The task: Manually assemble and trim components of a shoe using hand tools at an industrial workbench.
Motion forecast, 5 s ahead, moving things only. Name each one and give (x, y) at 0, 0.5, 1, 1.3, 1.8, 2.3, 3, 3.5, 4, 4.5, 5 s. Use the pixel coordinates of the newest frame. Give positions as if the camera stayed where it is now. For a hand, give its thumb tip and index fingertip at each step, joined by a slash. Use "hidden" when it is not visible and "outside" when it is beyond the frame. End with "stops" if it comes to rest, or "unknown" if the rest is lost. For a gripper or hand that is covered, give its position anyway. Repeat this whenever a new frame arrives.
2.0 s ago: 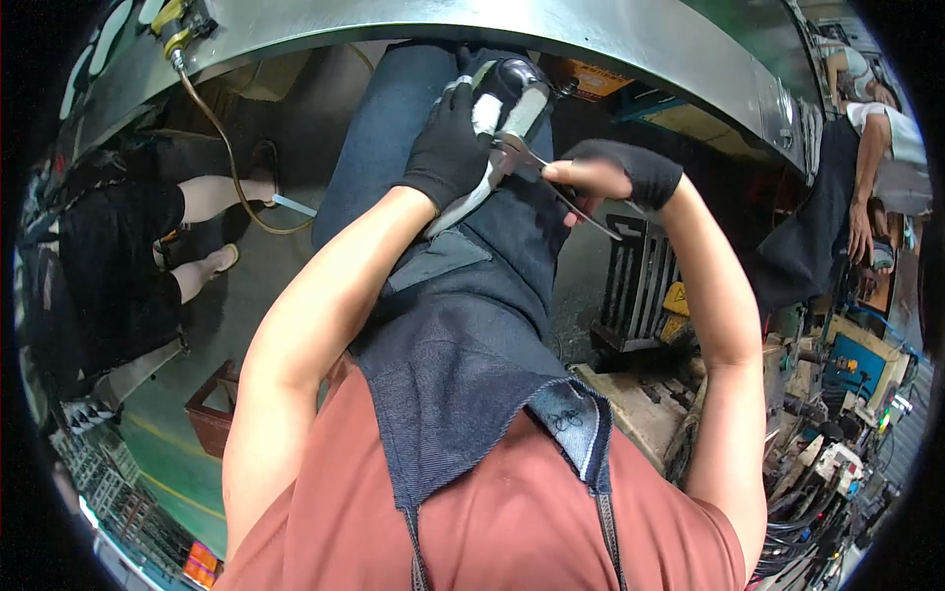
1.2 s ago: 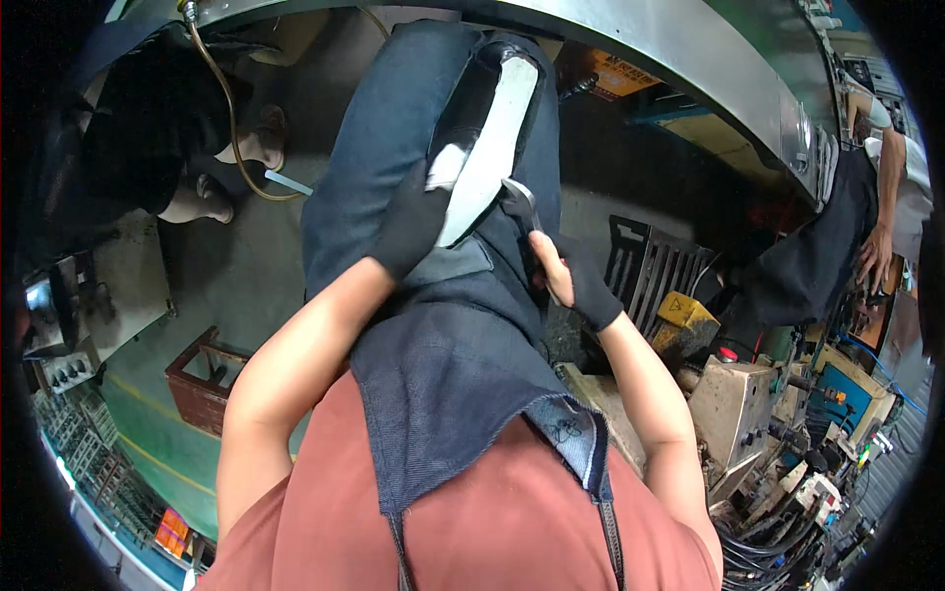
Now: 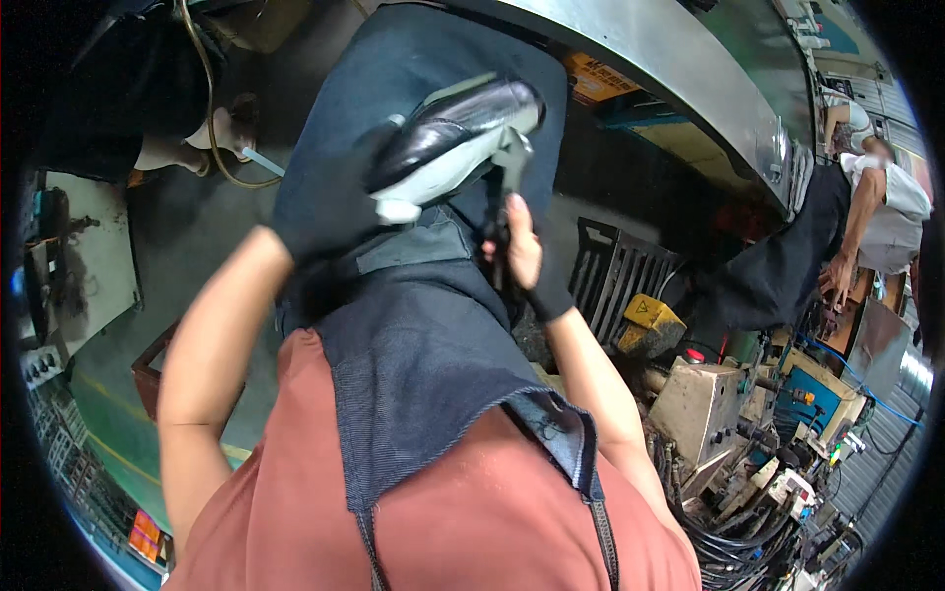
metal lasting pliers: (509, 177) (524, 171) (504, 161) (402, 197) (492, 132) (515, 96) (502, 191) (526, 121) (515, 112) (507, 130) (546, 177)
black shoe with white insole: (455, 143) (474, 118) (473, 95) (449, 72) (452, 110) (473, 113) (537, 59) outside stops
black shoe with white insole: hidden hidden hidden hidden hidden hidden outside outside outside outside (375, 120)
left hand: (407, 204)/(391, 118) (452, 176)/(427, 111) (457, 113)/(427, 74) (442, 128)/(434, 97) (437, 71)/(465, 90) (486, 133)/(473, 77) (610, 6)/(606, 7) outside outside outside (354, 112)/(346, 29)
right hand: (514, 198)/(489, 227) (529, 190)/(527, 201) (525, 164)/(544, 194) (451, 189)/(484, 173) (503, 138)/(498, 171) (533, 141)/(538, 135) (514, 193)/(473, 214) (529, 124)/(507, 130) (523, 113)/(494, 121) (517, 131)/(486, 148) (552, 191)/(507, 208)

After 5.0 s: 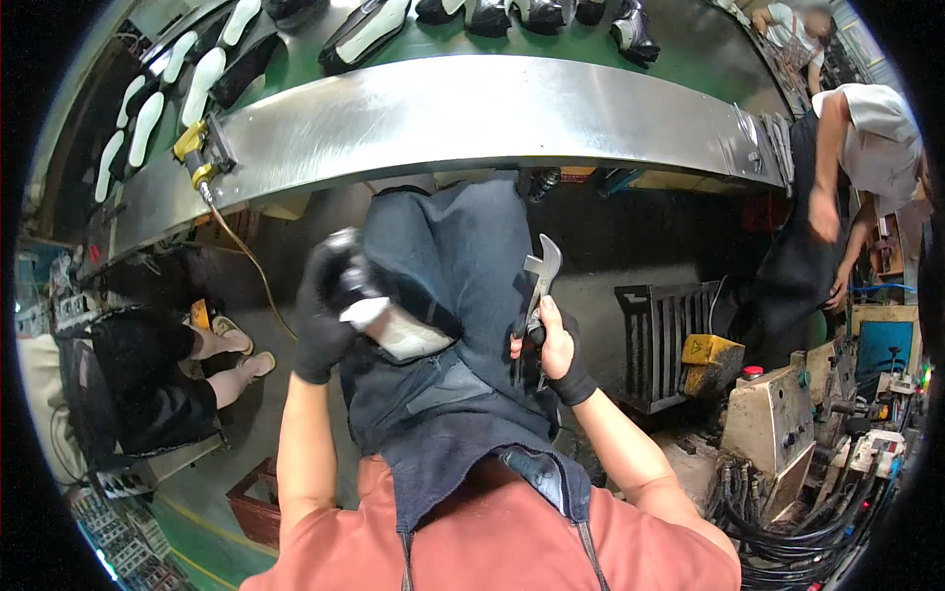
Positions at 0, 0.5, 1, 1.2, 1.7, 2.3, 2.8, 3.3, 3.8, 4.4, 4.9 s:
metal lasting pliers: (539, 290) (471, 257) (441, 344) (472, 424) (462, 341) (493, 231) (494, 262) (478, 264) (493, 289) (465, 334) (521, 306)
black shoe with white insole: (391, 307) (430, 262) (415, 284) (429, 350) (436, 294) (456, 274) (462, 270) (458, 263) (452, 266) (453, 265) (433, 262)
left hand: (379, 295)/(353, 239) (414, 142)/(455, 179) (379, 229)/(433, 222) (418, 304)/(448, 288) (406, 228)/(438, 233) (471, 294)/(424, 252) (454, 235)/(450, 218) (471, 290)/(435, 238) (451, 296)/(437, 277) (464, 335)/(417, 284) (444, 252)/(420, 214)
right hand: (546, 299)/(518, 323) (482, 270)/(463, 282) (446, 356)/(446, 346) (475, 419)/(475, 390) (472, 365)/(476, 353) (499, 232)/(504, 255) (503, 261)/(513, 277) (494, 277)/(496, 290) (501, 301)/(504, 333) (474, 351)/(487, 349) (528, 329)/(530, 344)

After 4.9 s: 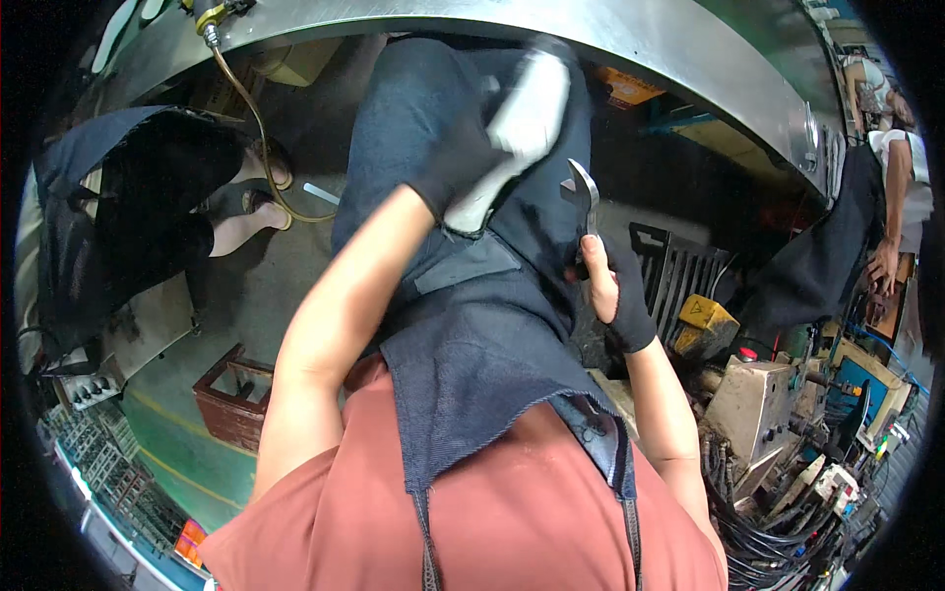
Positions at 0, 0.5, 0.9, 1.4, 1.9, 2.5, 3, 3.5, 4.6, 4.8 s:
metal lasting pliers: (586, 214) (540, 175) (552, 169) (577, 174) (607, 180) (618, 132) (595, 221) (583, 157) (614, 189) (594, 211)
black shoe with white insole: (511, 133) (546, 127) (547, 108) (551, 134) (562, 137) (557, 138) (527, 99) outside outside outside
black shoe with white insole: hidden hidden hidden hidden hidden hidden hidden hidden (468, 163) (534, 174)
left hand: (516, 128)/(496, 79) (515, 202)/(487, 141) (519, 144)/(482, 94) (519, 87)/(539, 99) (551, 119)/(537, 84) (560, 118)/(543, 91) (492, 108)/(505, 93) outside (450, 115)/(458, 66) (570, 128)/(577, 107)
right hand: (591, 241)/(582, 259) (553, 192)/(581, 196) (576, 184)/(596, 185) (586, 189)/(585, 217) (615, 204)/(640, 215) (626, 164)/(619, 197) (599, 231)/(562, 266) (576, 154)/(563, 184) (615, 203)/(583, 228) (598, 240)/(555, 254)

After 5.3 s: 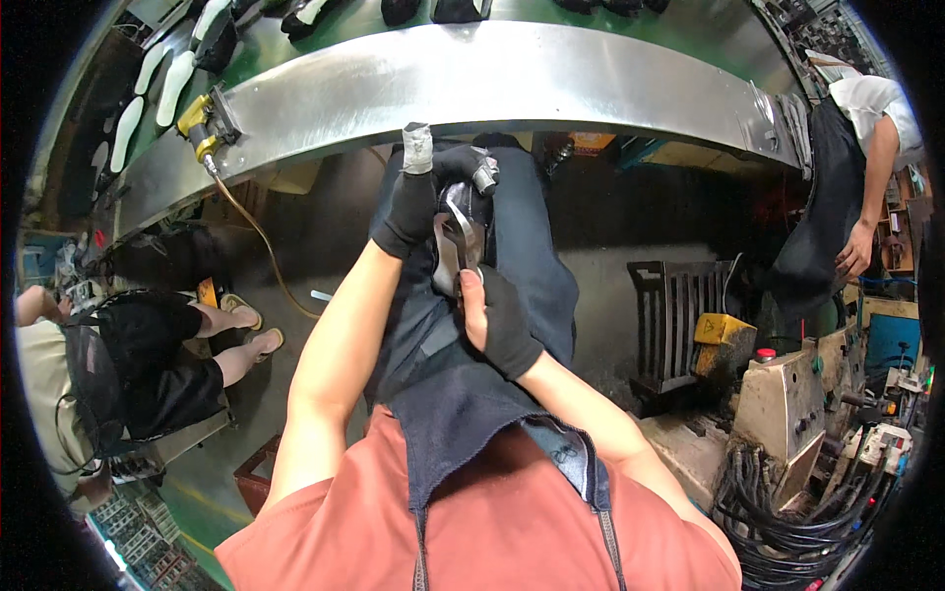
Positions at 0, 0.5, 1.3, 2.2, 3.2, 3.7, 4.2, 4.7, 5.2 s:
metal lasting pliers: (465, 248) (491, 399) (496, 408) (521, 221) (484, 224) (530, 272) (510, 262) (537, 259) (512, 251)
black shoe with white insole: (459, 236) (449, 292) (461, 314) (477, 252) (466, 244) (474, 250) (466, 248) (481, 226) (488, 208)
left hand: (404, 136)/(476, 184) (474, 273)/(491, 245) (471, 277)/(499, 275) (478, 265)/(447, 225) (476, 232)/(455, 199) (470, 283)/(443, 263) (466, 314)/(427, 250) (480, 278)/(445, 231) (478, 236)/(454, 214)
right hand: (467, 274)/(463, 295) (490, 403)/(498, 376) (498, 409)/(505, 379) (528, 214)/(523, 248) (507, 256)/(525, 257) (535, 282)/(541, 309) (520, 281)/(525, 295) (549, 280)/(554, 289) (528, 266)/(560, 279)

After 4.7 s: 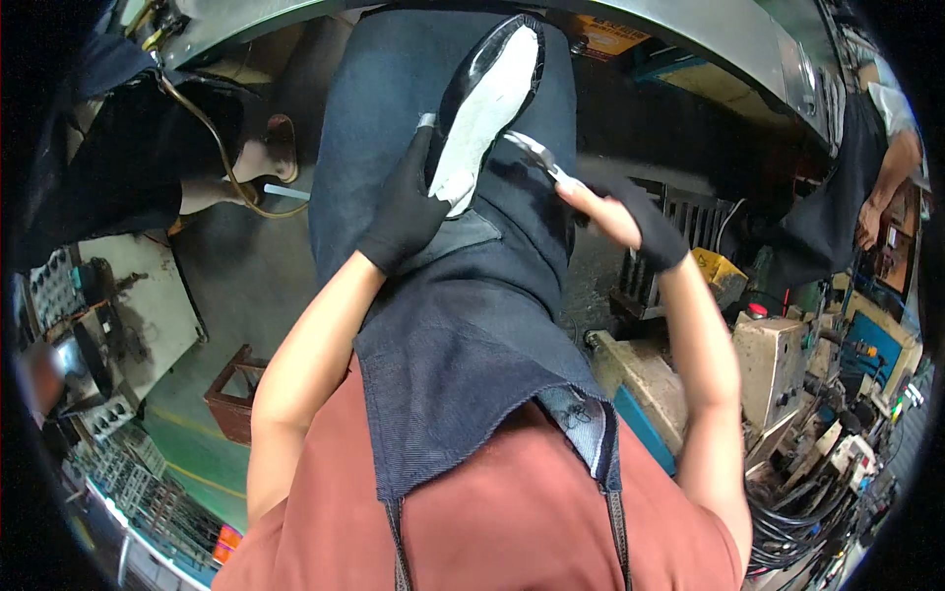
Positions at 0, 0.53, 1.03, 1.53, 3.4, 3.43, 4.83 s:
metal lasting pliers: (546, 163) (518, 148) (525, 136) (487, 101) (532, 109) (531, 117) (472, 348)
black shoe with white insole: (486, 111) (499, 88) (464, 103) (474, 114) hidden hidden hidden
black shoe with white insole: hidden hidden hidden hidden outside outside (446, 237)
left hand: (471, 176)/(431, 116) (474, 125)/(446, 97) (449, 90)/(436, 82) (490, 148)/(457, 70) outside outside (424, 159)/(455, 128)
right hand: (560, 190)/(561, 201) (538, 170)/(573, 190) (536, 161)/(557, 188) (516, 124)/(532, 128) (539, 103)/(511, 141) (541, 109)/(512, 147) (483, 337)/(488, 302)

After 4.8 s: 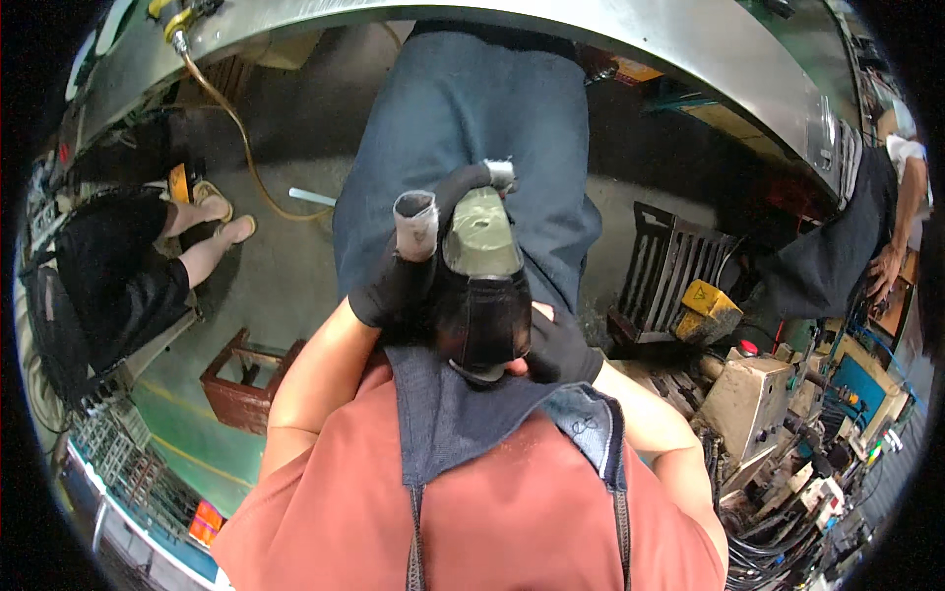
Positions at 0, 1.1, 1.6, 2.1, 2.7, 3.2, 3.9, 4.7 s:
metal lasting pliers: (487, 374) (516, 146) (586, 125) (533, 208) (545, 207) (522, 186) (574, 205) (462, 252)
black shoe with white insole: (481, 281) (499, 139) (483, 141) (497, 154) (499, 146) (505, 143) (527, 148) (505, 114)
left hand: (469, 204)/(498, 171) (509, 172)/(460, 107) (493, 105)/(457, 67) (464, 191)/(462, 172) (474, 190)/(468, 186) (504, 233)/(464, 154) (498, 200)/(474, 140) (496, 131)/(475, 95)
right hand: (498, 364)/(506, 332) (532, 171)/(556, 177) (599, 151)/(634, 161) (541, 216)/(537, 257) (558, 215)/(549, 250) (528, 215)/(532, 231) (581, 222)/(574, 235) (515, 252)/(543, 227)

